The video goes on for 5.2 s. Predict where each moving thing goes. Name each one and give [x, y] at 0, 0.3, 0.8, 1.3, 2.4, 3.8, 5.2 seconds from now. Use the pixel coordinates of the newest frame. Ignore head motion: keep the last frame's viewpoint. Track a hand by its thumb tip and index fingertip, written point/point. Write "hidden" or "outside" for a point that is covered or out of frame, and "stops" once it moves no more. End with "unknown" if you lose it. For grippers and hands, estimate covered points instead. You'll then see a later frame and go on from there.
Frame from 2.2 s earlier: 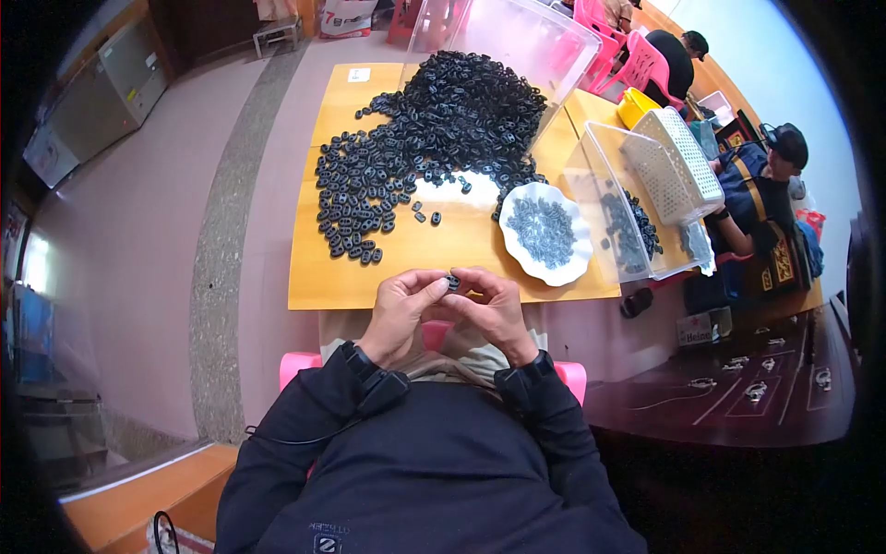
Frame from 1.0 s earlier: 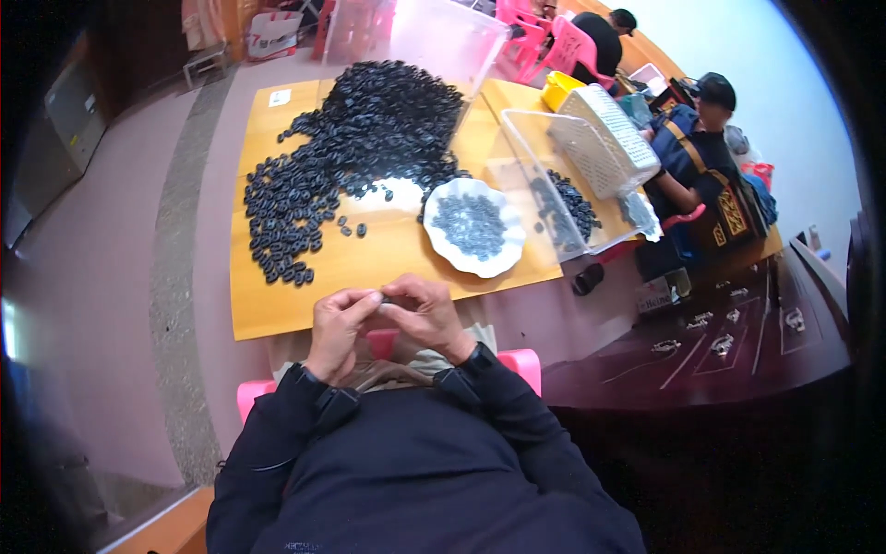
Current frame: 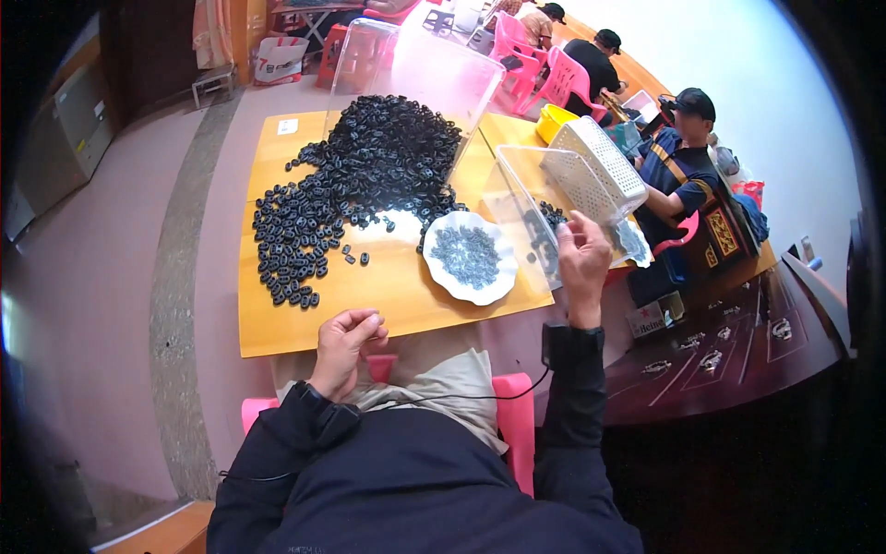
right hand: [565, 228]/[572, 214] [467, 242]/[469, 233] [402, 229]/[410, 226] [396, 235]/[400, 230] [396, 226]/[401, 225] [415, 342]/[406, 331] [470, 273]/[472, 274]

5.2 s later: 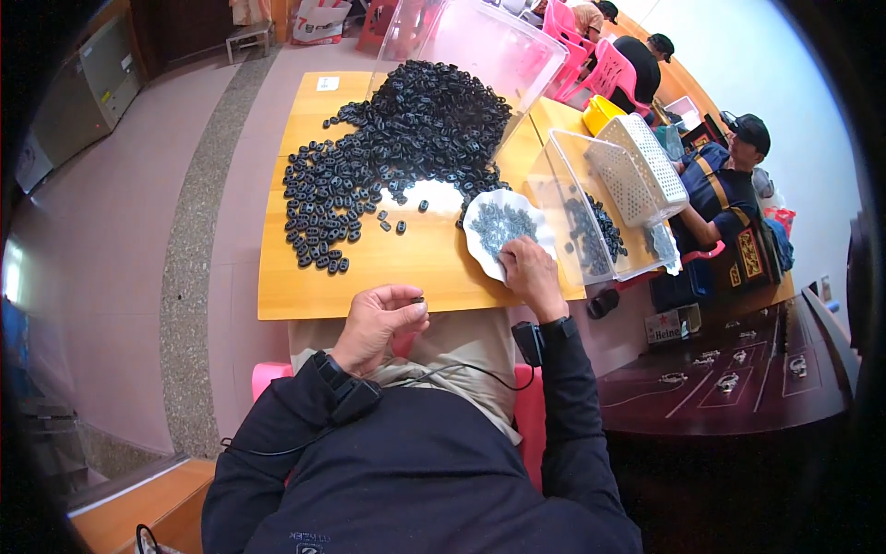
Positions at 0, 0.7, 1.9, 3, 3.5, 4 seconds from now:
right hand: [506, 254]/[508, 256] [514, 253]/[514, 248] [507, 236]/[506, 234] [511, 235]/[504, 232] [508, 239]/[507, 236] [512, 237]/[515, 236]

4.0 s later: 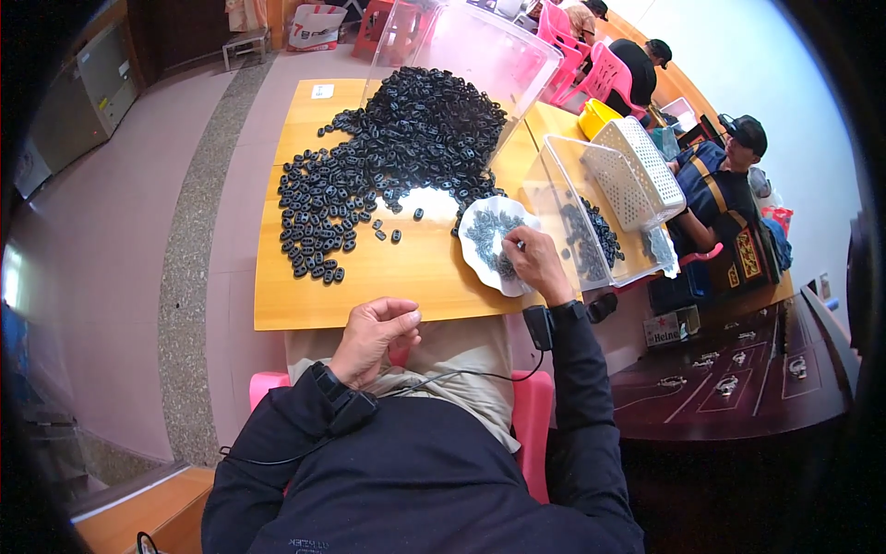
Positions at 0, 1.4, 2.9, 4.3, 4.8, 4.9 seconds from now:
small metal spring: hidden hidden hidden hidden [457, 300] [440, 307]
right hand: [507, 244]/[510, 243] [427, 311]/[428, 311] [435, 327]/[431, 318] [514, 248]/[515, 244] [462, 293]/[458, 291] [448, 305]/[443, 304]

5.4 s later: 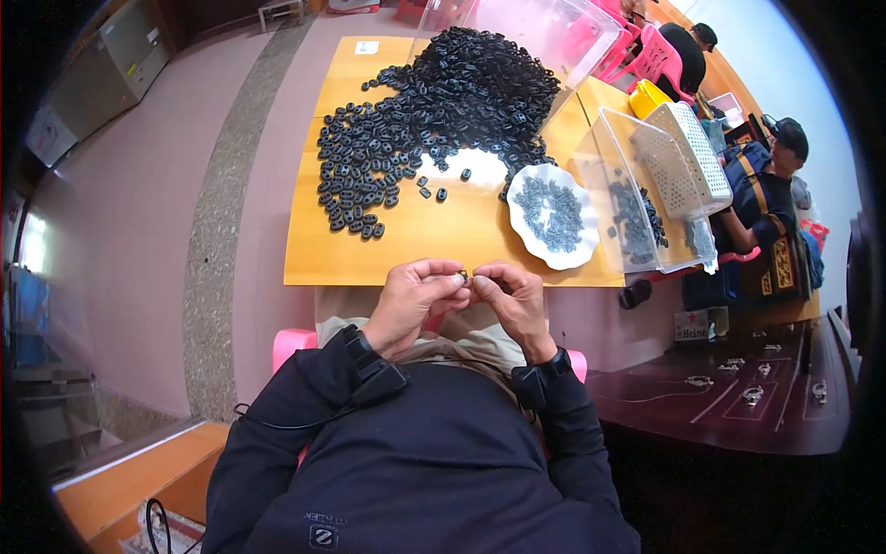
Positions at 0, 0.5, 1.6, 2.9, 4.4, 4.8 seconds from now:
black oval plastic buckle frame: [442, 195] [442, 195] [442, 195] [442, 195] [444, 193] [460, 220]
small black plastic buckle insert: [462, 276] [464, 278] [465, 280] [466, 279] [445, 254] [439, 252]
small metal spring: [469, 278] [469, 280] [470, 283] [469, 280] [449, 254] [445, 252]
left hand: [455, 277]/[460, 270] [457, 280]/[460, 271] [462, 285]/[463, 276] [460, 280]/[462, 274] [436, 257]/[438, 251] [433, 256]/[434, 250]
right hand: [479, 280]/[474, 277] [476, 282]/[474, 279] [477, 287]/[476, 284] [480, 281]/[473, 281] [446, 198]/[453, 191] [462, 227]/[462, 214]

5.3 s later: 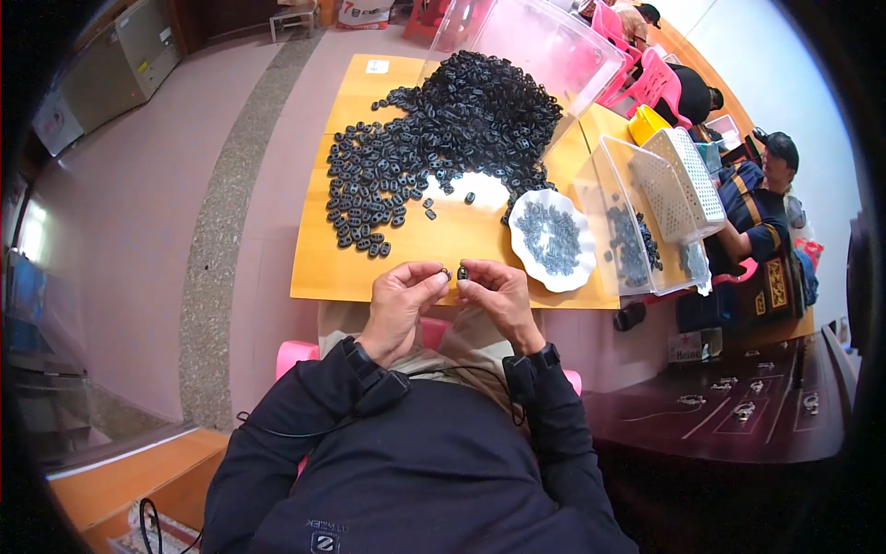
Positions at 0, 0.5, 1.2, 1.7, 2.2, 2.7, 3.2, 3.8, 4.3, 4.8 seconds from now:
small black plastic buckle insert: [447, 273] [451, 278] [450, 280] [450, 283] [452, 285] [455, 285] stops
left hand: [439, 277]/[440, 269] [442, 281]/[443, 273] [442, 280]/[443, 274] [444, 282]/[445, 278] [446, 285]/[448, 279] [447, 285]/[449, 280] stops

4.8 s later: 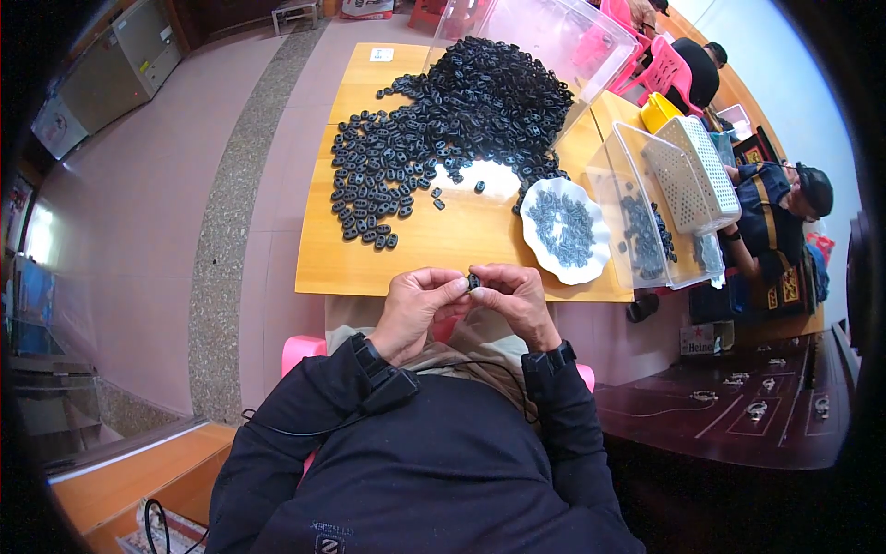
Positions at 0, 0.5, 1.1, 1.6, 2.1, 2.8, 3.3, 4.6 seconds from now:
black oval plastic buckle frame: [473, 281] [475, 284] [479, 281] [643, 234] hidden hidden hidden hidden
small black plastic buckle insert: [471, 283] [474, 284] [479, 281] [643, 234] hidden hidden hidden hidden
small black plastic buckle insert: [479, 187] [479, 187] [479, 187] [479, 187] [479, 187] [480, 185] [467, 227] [461, 270]
right hand: [476, 292]/[471, 271] [477, 298]/[471, 274] [481, 295]/[476, 269] [638, 244]/[645, 225] [680, 227]/[685, 221] [487, 191]/[491, 184] [470, 234]/[469, 226] [556, 246]/[559, 241]

